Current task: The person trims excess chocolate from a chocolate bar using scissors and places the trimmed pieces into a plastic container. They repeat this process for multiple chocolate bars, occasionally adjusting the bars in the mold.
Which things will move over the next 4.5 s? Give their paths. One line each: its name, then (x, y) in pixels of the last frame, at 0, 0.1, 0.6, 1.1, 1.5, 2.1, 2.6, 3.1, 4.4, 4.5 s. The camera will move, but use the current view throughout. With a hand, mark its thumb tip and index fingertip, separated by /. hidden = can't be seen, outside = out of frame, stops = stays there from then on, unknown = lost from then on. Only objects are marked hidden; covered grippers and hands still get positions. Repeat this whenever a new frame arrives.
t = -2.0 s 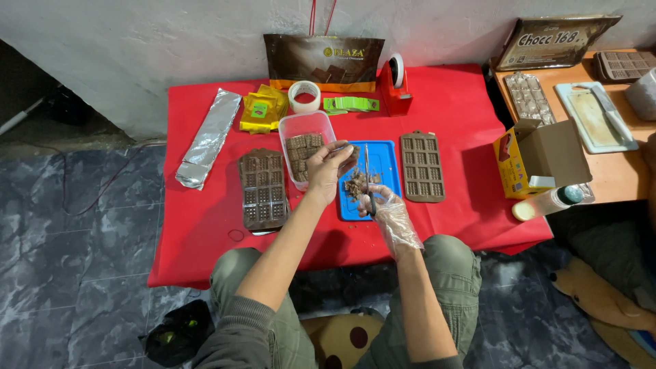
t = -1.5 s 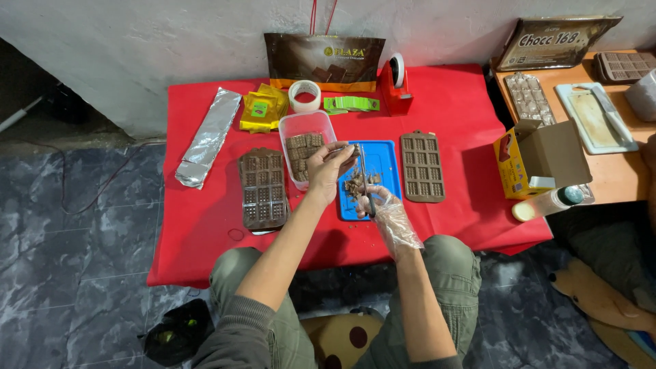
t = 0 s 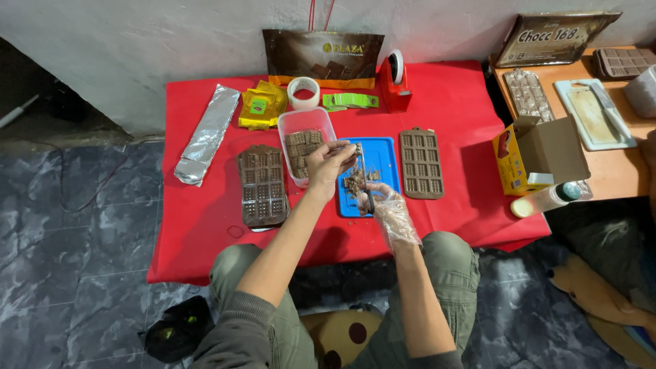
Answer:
small chocolate bar: (348, 154) (349, 155) (349, 154) (347, 154) (346, 155) (346, 154) (344, 148) (343, 146) (355, 182) (352, 183)
left hand: (356, 146)/(349, 143) (357, 147)/(349, 144) (353, 147)/(347, 144) (352, 146)/(344, 145) (351, 148)/(345, 141) (351, 148)/(345, 141) (354, 151)/(344, 136) (353, 152)/(342, 136) (358, 187)/(354, 175) (354, 190)/(350, 177)
right hand: (356, 194)/(361, 184) (358, 194)/(363, 186) (359, 192)/(363, 185) (355, 193)/(359, 185) (355, 196)/(359, 186) (356, 195)/(360, 182) (358, 190)/(364, 181) (360, 189)/(365, 184) (377, 202)/(376, 192) (377, 200)/(377, 191)

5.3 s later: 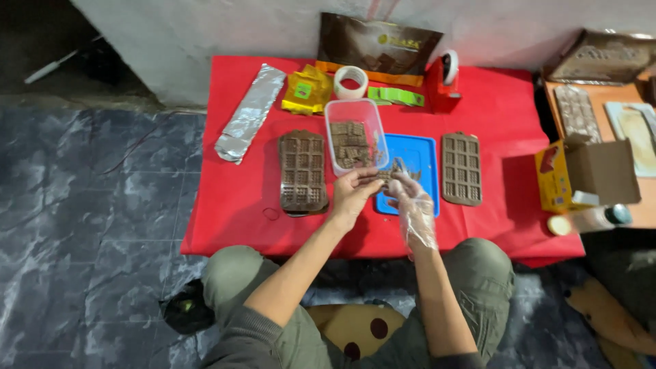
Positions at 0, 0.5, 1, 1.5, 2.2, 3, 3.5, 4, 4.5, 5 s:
small chocolate bar: (382, 176) (376, 185) (371, 160) hidden hidden hidden hidden hidden hidden hidden
brown silicone chocolate mold: (302, 171) (302, 171) (302, 171) (302, 171) (303, 171) (304, 170) (310, 180) (353, 149) (412, 131) (411, 145)
left hand: (382, 181)/(377, 171) (377, 191)/(371, 178) (336, 162)/(331, 155) (292, 153)/(284, 150) (293, 163)/(278, 155) (300, 178)/(286, 170) (306, 162)/(276, 159) (352, 140)/(326, 123) (415, 134)/(384, 114) (416, 147)/(393, 125)
right hand: (392, 182)/(395, 173) (375, 189)/(381, 183) (366, 158)/(371, 154) (342, 130)/(341, 124) (338, 125)/(339, 121) (320, 202)/(328, 189) (328, 197)/(334, 178) (372, 173)/(382, 154) (428, 158)/(438, 146) (415, 168)/(423, 154)

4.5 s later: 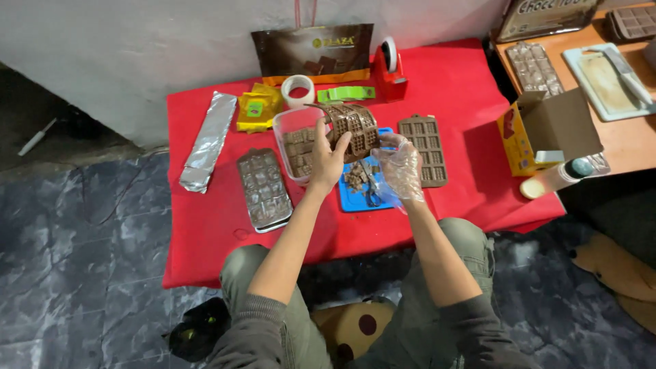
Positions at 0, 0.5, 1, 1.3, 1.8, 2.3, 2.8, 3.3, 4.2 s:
brown silicone chocolate mold: (350, 129) (358, 138) (355, 136) (359, 137) (356, 140) stops
left hand: (348, 132)/(321, 119) (360, 143)/(338, 126) (360, 150)/(346, 135) (356, 156)/(343, 143) (360, 154)/(345, 144) (356, 155)/(348, 148) (361, 155)/(354, 154) (361, 149)/(356, 146) (349, 151)/(344, 146)
right hand: (373, 152)/(382, 137) (368, 163)/(375, 147) (360, 161)/(369, 148) (356, 158)/(366, 151) (371, 158)/(371, 153) (355, 157)/(369, 148) (360, 155)/(363, 152) (355, 164)/(361, 153) (358, 167)/(362, 155)

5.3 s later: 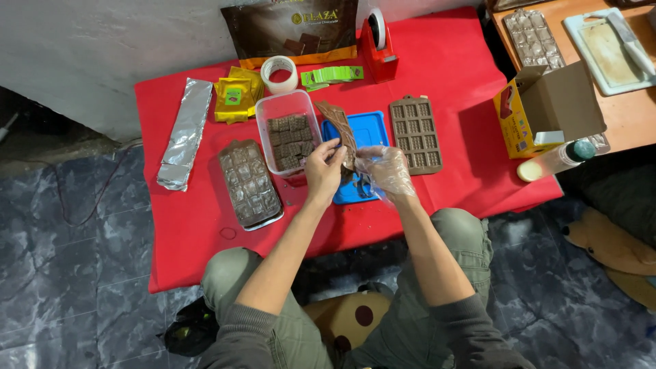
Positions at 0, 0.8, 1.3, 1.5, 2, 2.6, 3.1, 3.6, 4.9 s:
right hand: (354, 162)/(354, 150) (340, 164)/(346, 145) (347, 165)/(347, 155) (352, 165)/(350, 152) (342, 169)/(346, 154) (344, 167)/(347, 155) (345, 159)/(347, 150) stops

